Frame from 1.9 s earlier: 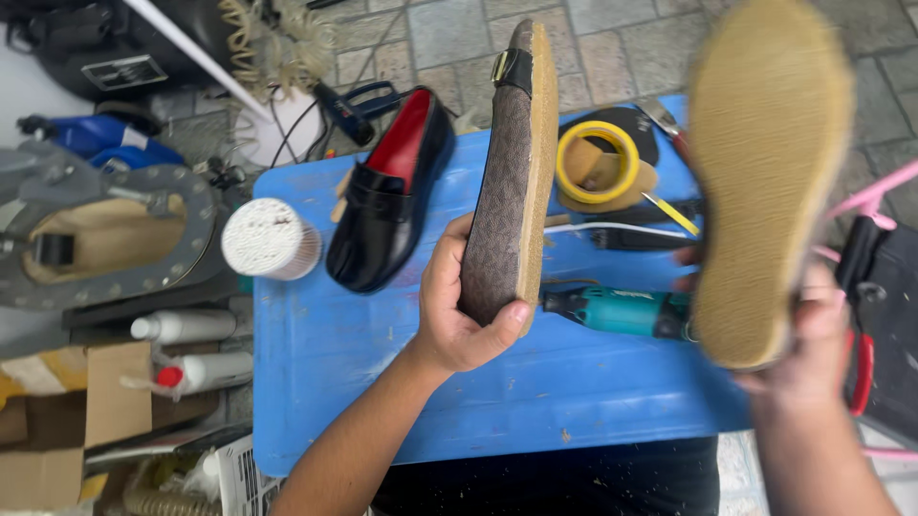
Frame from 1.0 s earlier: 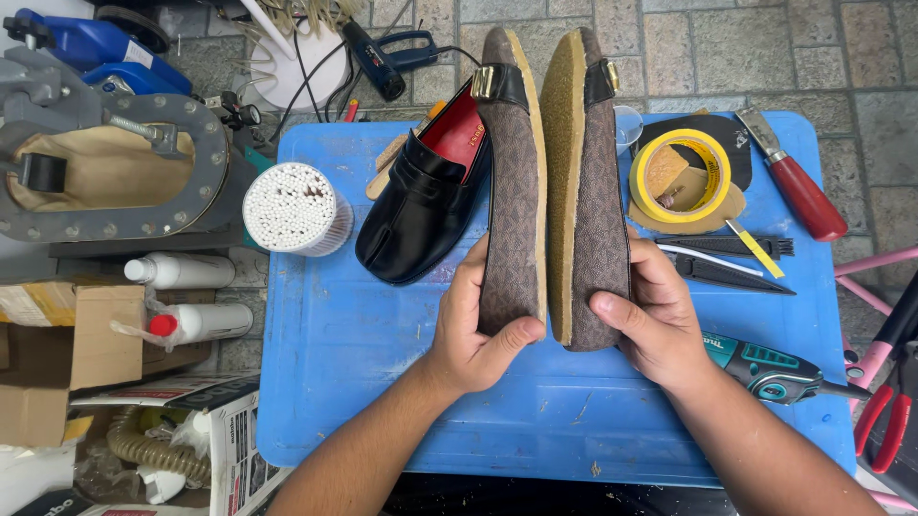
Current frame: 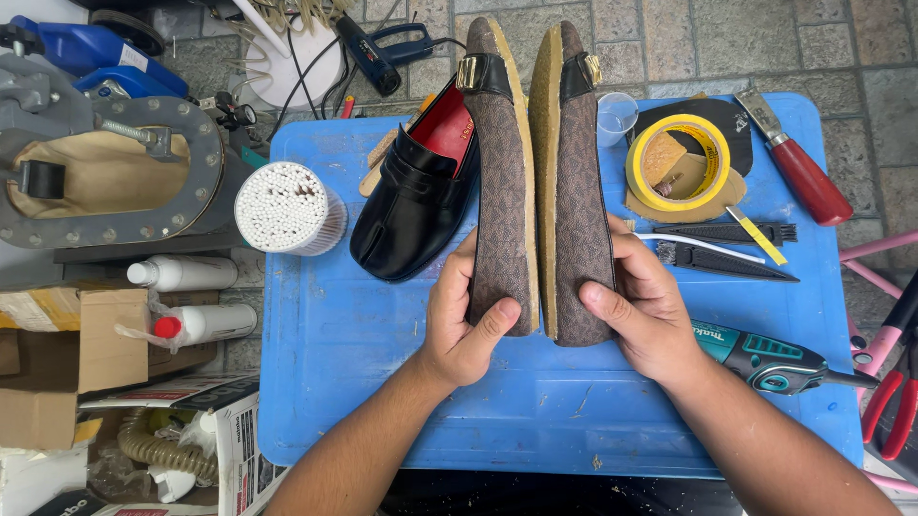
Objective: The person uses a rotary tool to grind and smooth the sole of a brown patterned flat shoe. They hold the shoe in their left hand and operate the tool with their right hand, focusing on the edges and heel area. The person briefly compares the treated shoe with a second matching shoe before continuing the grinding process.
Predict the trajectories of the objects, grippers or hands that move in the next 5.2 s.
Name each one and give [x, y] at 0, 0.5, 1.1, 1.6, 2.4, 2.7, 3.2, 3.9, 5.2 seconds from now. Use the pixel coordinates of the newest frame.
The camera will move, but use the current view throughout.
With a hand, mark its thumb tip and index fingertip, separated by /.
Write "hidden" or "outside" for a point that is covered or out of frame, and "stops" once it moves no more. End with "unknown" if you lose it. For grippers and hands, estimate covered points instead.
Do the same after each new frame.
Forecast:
brown patterned flat shoe: [501, 178] [513, 187] [423, 182] [491, 224] [625, 222] [602, 230] [603, 228] [600, 226] [581, 271]
brown patterned flat shoe: [572, 183] [580, 178] [578, 189] [547, 259] [532, 195] stops
left hand: [512, 303]/[501, 245] [523, 315]/[516, 261] [423, 306]/[384, 284] [421, 348]/[387, 314] [547, 300]/[458, 205] [546, 277]/[413, 194] [453, 243]/[418, 179] [477, 253]/[423, 186] [566, 301]/[561, 279]
right hand: [586, 294]/[576, 247] [589, 288]/[581, 251] [588, 298]/[581, 267] [524, 294]/[531, 231] [763, 266]/[678, 192] [692, 318]/[692, 218] [714, 291]/[661, 219] [718, 287]/[648, 210] [697, 269]/[597, 237]

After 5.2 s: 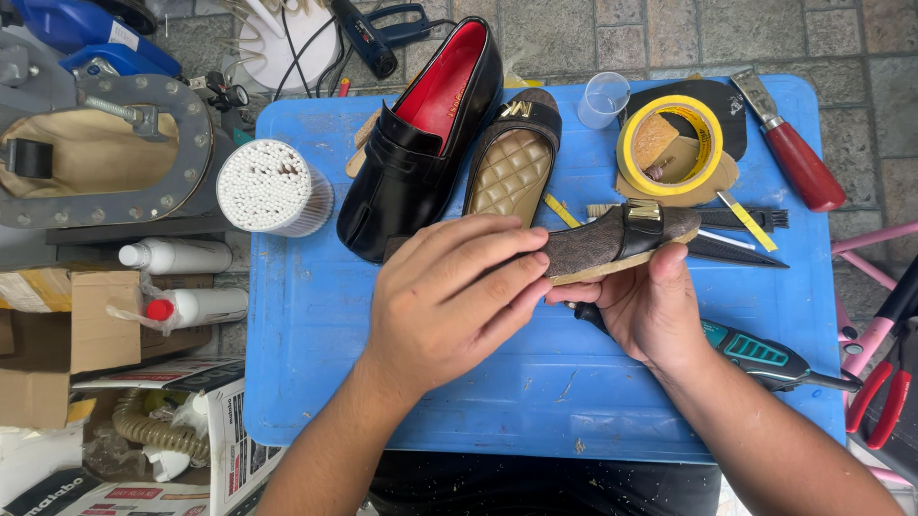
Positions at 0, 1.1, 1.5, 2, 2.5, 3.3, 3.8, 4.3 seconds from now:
brown patterned flat shoe: [562, 254] [552, 253] [544, 250] [542, 255] [555, 260] [556, 260] [548, 261] [529, 257]
left hand: [543, 283]/[536, 260] [544, 300]/[535, 267] [536, 284]/[517, 246] [515, 280]/[507, 258] [556, 299]/[552, 274] [555, 301]/[559, 289] [530, 304]/[528, 233] [474, 338]/[459, 253]
right hand: [681, 253]/[584, 222] [661, 263]/[582, 220] [644, 264]/[605, 218] [666, 251]/[570, 229] [677, 258]/[591, 220] [674, 269]/[621, 231] [641, 261]/[602, 212] [649, 235]/[588, 215]

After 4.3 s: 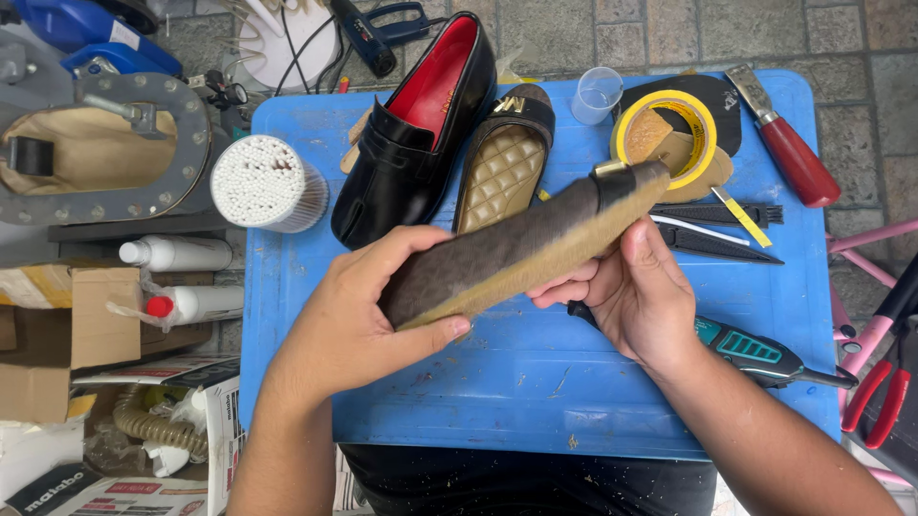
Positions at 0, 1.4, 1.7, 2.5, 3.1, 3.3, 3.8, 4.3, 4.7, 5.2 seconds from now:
brown patterned flat shoe: [524, 251] [302, 364] stops
brown patterned flat shoe: [502, 172] [486, 196] [485, 238] [506, 313] [505, 306] [521, 309] [508, 446] [513, 440] [512, 462] [515, 450]
teal and black rotary tool: [717, 341] [647, 337] [678, 348] [664, 309] [685, 308] [720, 319] [767, 416] [660, 452] [653, 437] [643, 434]
left hand: [465, 329]/[451, 244] [502, 319]/[467, 268] [447, 311]/[456, 288] [477, 365]/[465, 307] [666, 424]/[636, 368] [571, 372]/[551, 314] [525, 441]/[520, 405] [492, 418]/[525, 405] [497, 439]/[538, 404] [500, 428]/[530, 418]
right hand: [642, 229]/[581, 209] [616, 359]/[617, 291] [659, 384]/[669, 302] [710, 279]/[625, 257] [738, 275]/[655, 243] [772, 311]/[680, 252] [716, 440]/[720, 360] [634, 481]/[616, 392] [621, 470]/[612, 378] [618, 464]/[603, 373]

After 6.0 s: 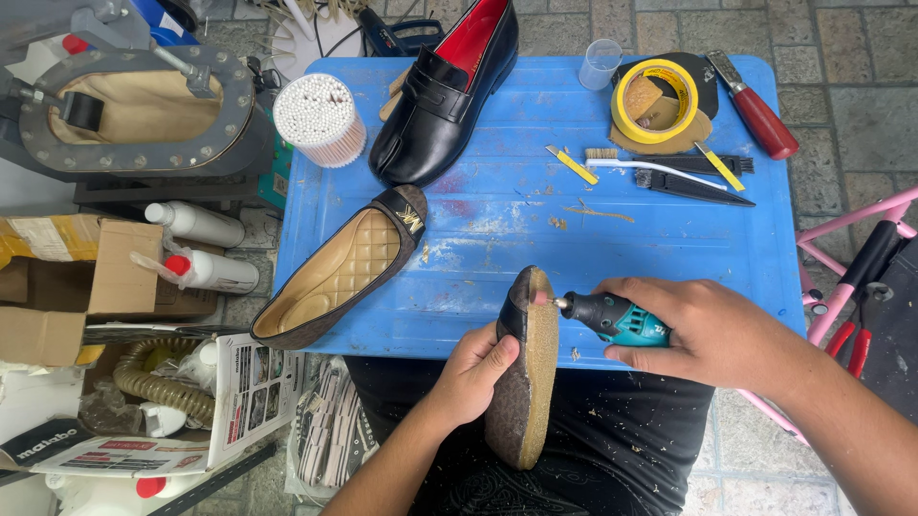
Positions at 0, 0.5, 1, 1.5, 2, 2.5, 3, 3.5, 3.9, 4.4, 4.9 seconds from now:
teal and black rotary tool: [628, 322] [643, 307] [641, 304] [632, 310] [627, 303] [629, 313] [629, 312] [633, 299] [634, 302] [634, 304] [633, 312]
left hand: [513, 342]/[536, 349] [516, 348]/[492, 291] [525, 344]/[553, 272] stops
right hand: [600, 359]/[591, 291] [621, 347]/[607, 276] [617, 345]/[606, 276] [614, 351]/[600, 280] [613, 340]/[597, 269] [615, 352]/[597, 281] [613, 352]/[595, 279] [618, 337]/[601, 265] [617, 343]/[597, 270] [619, 342]/[600, 271] [618, 349]/[598, 279]

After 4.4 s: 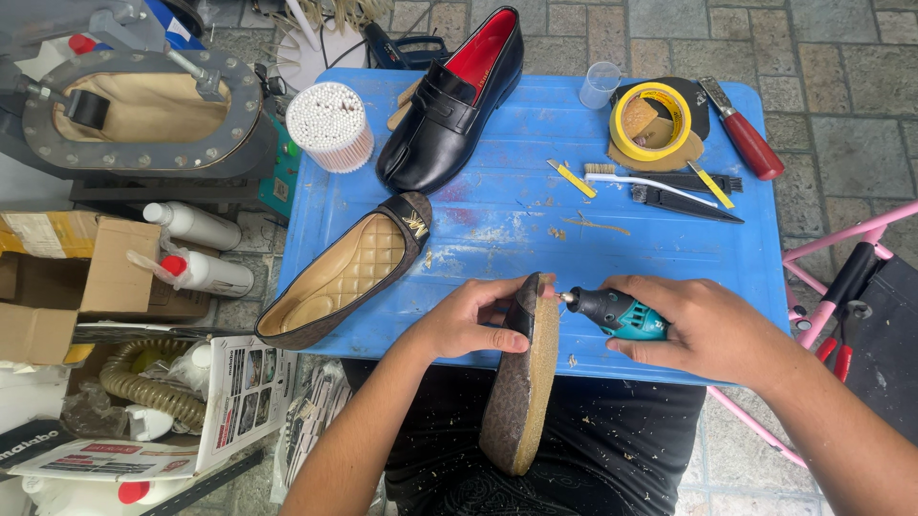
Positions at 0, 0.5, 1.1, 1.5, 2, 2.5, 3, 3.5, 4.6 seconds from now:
teal and black rotary tool: [628, 315] [628, 323] [628, 329] stops
right hand: [614, 352]/[597, 284] [613, 359]/[594, 291] [610, 367]/[596, 301] [621, 370]/[598, 302] [617, 370]/[603, 302] [614, 375]/[595, 309] [618, 370]/[596, 302] [616, 376]/[597, 307] [611, 373]/[595, 304]

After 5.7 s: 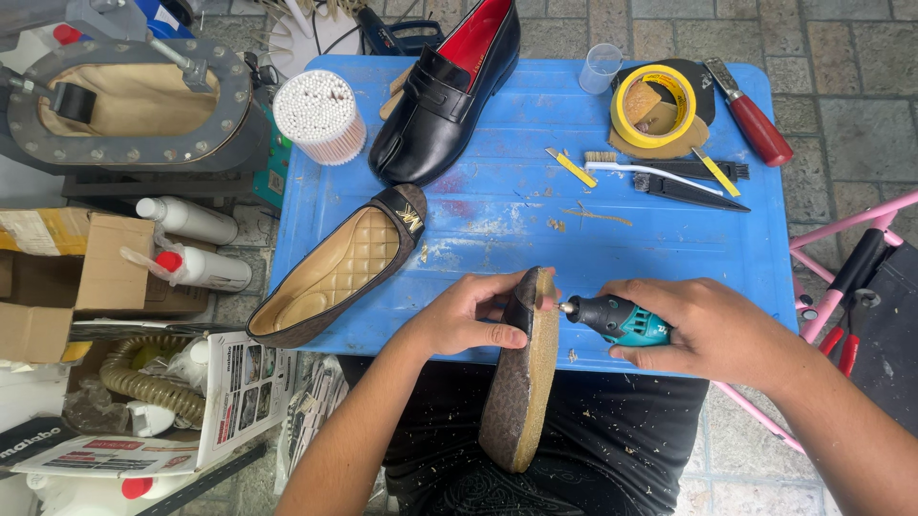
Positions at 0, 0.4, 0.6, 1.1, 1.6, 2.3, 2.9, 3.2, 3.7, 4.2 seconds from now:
teal and black rotary tool: [630, 321] [630, 327] [630, 325] [627, 332] [627, 336] [625, 347] [634, 315] [630, 334] [629, 334] [625, 349]
right hand: [615, 362]/[599, 293] [616, 365]/[596, 296] [611, 364]/[597, 295] [619, 368]/[593, 299] [618, 373]/[595, 305] [618, 385]/[587, 322] [615, 355]/[602, 285] [619, 374]/[593, 307] [616, 371]/[594, 300] [615, 388]/[589, 325]

